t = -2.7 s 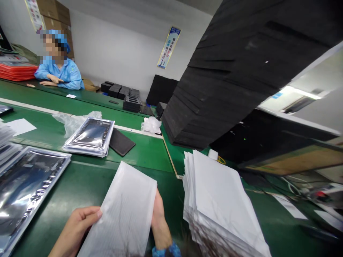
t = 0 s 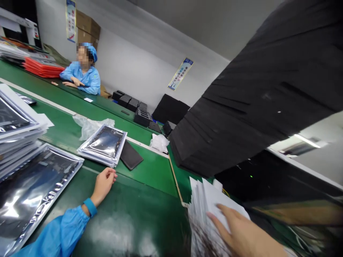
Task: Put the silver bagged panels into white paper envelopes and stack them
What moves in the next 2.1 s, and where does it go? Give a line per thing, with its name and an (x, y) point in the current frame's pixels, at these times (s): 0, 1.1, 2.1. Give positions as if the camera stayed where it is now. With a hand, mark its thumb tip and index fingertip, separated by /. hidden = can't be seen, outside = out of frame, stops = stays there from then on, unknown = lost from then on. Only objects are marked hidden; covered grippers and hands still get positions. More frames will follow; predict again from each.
white paper envelope: (228, 218) (203, 189) (203, 189)
left hand: (115, 173)/(116, 173) (109, 167)/(110, 167) (108, 159)/(106, 169)
right hand: (208, 214)/(212, 218) (116, 139)/(117, 144) (115, 146)/(114, 150)

